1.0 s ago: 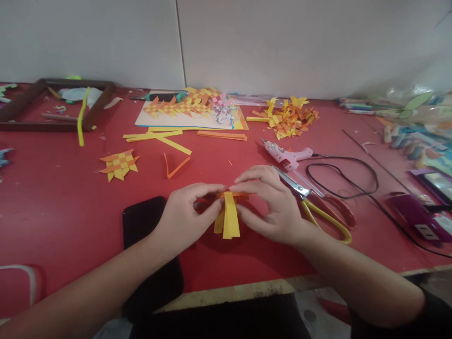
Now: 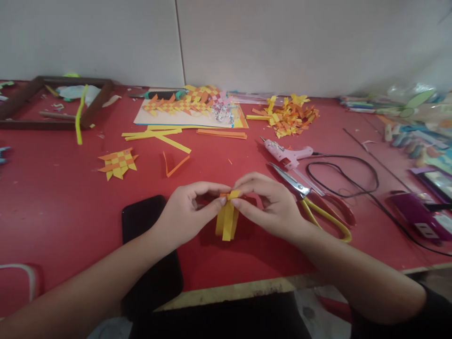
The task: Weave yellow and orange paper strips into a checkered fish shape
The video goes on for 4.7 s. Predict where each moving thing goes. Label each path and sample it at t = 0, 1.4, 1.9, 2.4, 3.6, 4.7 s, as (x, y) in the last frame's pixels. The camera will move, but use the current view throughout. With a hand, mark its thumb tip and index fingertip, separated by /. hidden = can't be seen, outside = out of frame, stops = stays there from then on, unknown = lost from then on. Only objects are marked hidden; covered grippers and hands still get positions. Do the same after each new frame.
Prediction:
woven yellow and orange paper strips: (225, 211) (227, 232) (227, 233) (228, 236) (223, 216) (227, 228)
yellow paper strip: (232, 198) (237, 211) (238, 215) (241, 219) (235, 206) (237, 210)
left hand: (229, 199)/(232, 192) (233, 219)/(227, 203) (233, 221)/(228, 206) (236, 223)/(229, 208) (229, 205)/(223, 194) (235, 219)/(228, 199)
right hand: (234, 199)/(233, 200) (236, 209)/(237, 214) (237, 215)/(238, 218) (239, 216)/(240, 222) (235, 203)/(234, 201) (238, 210)/(237, 215)

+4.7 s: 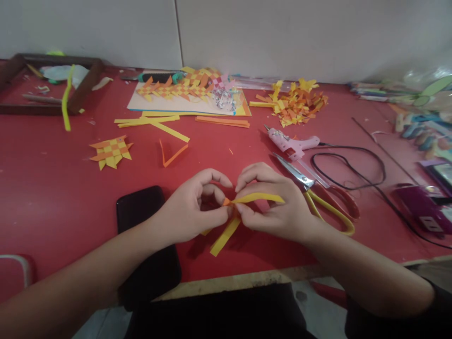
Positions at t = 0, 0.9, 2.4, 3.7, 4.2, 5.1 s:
woven yellow and orange paper strips: (227, 220) (234, 224) (232, 200) (224, 199) (225, 198) (225, 202)
yellow paper strip: (238, 202) (243, 208) (242, 188) (241, 191) (286, 158) (239, 188)
left hand: (235, 212)/(228, 191) (241, 221)/(231, 200) (229, 197)/(233, 199) (227, 180)/(216, 173) (228, 185)/(213, 163) (230, 192)/(215, 176)
right hand: (238, 202)/(237, 207) (242, 211)/(245, 212) (238, 192)/(240, 193) (244, 185)/(245, 188) (280, 157)/(285, 163) (238, 191)/(236, 191)

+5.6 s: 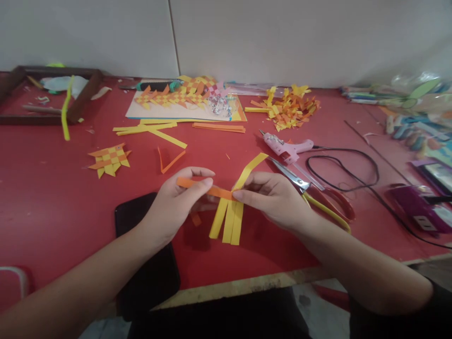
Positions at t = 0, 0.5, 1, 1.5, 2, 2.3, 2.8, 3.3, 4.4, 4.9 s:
woven yellow and orange paper strips: (225, 205) (228, 210) (229, 212) (233, 222) (232, 225) (233, 225) (230, 218) stops
yellow paper strip: (237, 194) (234, 197) (236, 201) (239, 206) (237, 211) (236, 211) (227, 202) stops
left hand: (218, 179)/(211, 178) (223, 198)/(212, 171) (225, 204)/(212, 201) (233, 210)/(228, 202) (231, 215)/(226, 201) (229, 213)/(226, 202) (218, 206)/(212, 210) (214, 224)/(222, 220) (220, 234)/(228, 224) (221, 233)/(230, 224)
right hand: (230, 194)/(234, 196) (228, 200)/(231, 198) (229, 202)/(233, 201) (231, 210)/(238, 206) (230, 213)/(237, 208) (231, 211)/(236, 209) (232, 200)/(231, 196) (240, 216)/(232, 215) (236, 212)/(228, 196) (236, 214)/(227, 195)

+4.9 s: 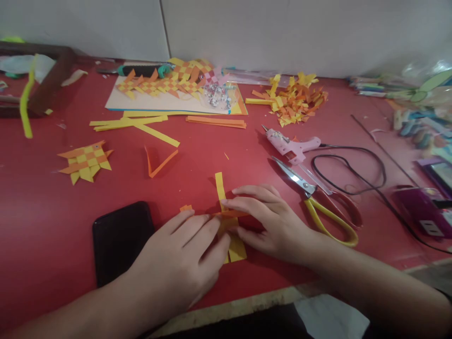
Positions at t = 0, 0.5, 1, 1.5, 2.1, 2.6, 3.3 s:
left hand: (219, 249)/(228, 236) (227, 252)/(229, 234) (222, 249)/(226, 231) (219, 248)/(223, 236) (213, 243)/(225, 236) (211, 242)/(224, 236) (237, 273)/(228, 238)
right hand: (235, 224)/(226, 203) (236, 228)/(226, 219) (237, 231)/(227, 229) (237, 233)/(229, 230) (235, 239)/(228, 229) (239, 230)/(231, 223) (310, 151)/(289, 143)

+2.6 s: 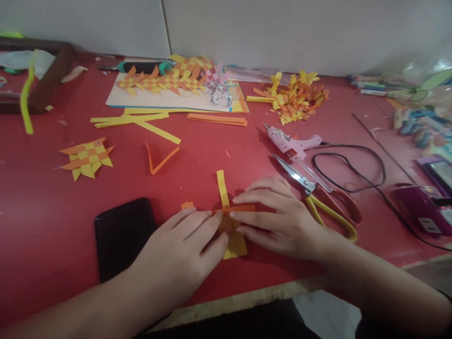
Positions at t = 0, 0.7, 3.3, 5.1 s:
pink hot glue gun: (290, 144) (289, 146) (277, 198) (279, 198)
left hand: (213, 238)/(225, 232) (239, 268)/(229, 234) (236, 277)/(228, 232) (235, 281)/(227, 232)
right hand: (240, 226)/(232, 220) (311, 149)/(290, 141) (274, 201)/(276, 203) (277, 200)/(275, 201)

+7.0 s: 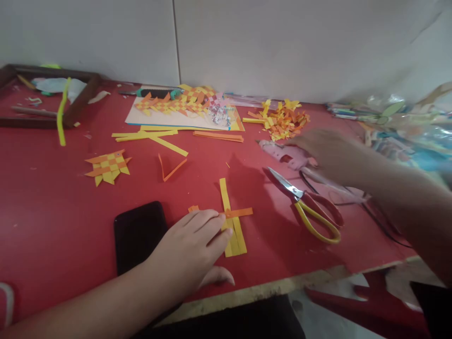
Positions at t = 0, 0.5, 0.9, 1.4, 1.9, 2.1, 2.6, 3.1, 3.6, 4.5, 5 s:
yellow paper strip: (228, 211) (228, 210) (232, 202) (238, 215) (236, 231) (236, 234) (235, 235) (234, 233) (235, 233) (238, 232) (242, 237)
pink hot glue gun: (285, 154) (284, 165) stops
left hand: (232, 282)/(229, 233) (232, 283)/(229, 233) (236, 291)/(227, 235) (235, 291)/(223, 239) (235, 294)/(224, 236) (235, 293)/(225, 233) (251, 290)/(227, 230) (245, 288)/(226, 232) (251, 284)/(226, 233) (203, 213)/(217, 198) (195, 207)/(204, 202)
right hand: (301, 159)/(290, 157) (277, 168)/(264, 162) (224, 201)/(219, 185) (239, 210)/(228, 209) (241, 228)/(227, 224) (240, 228)/(228, 224) (242, 233)/(228, 225) (239, 238)/(230, 227) (238, 235)/(231, 234) (246, 218)/(230, 213) (233, 215)/(231, 214)

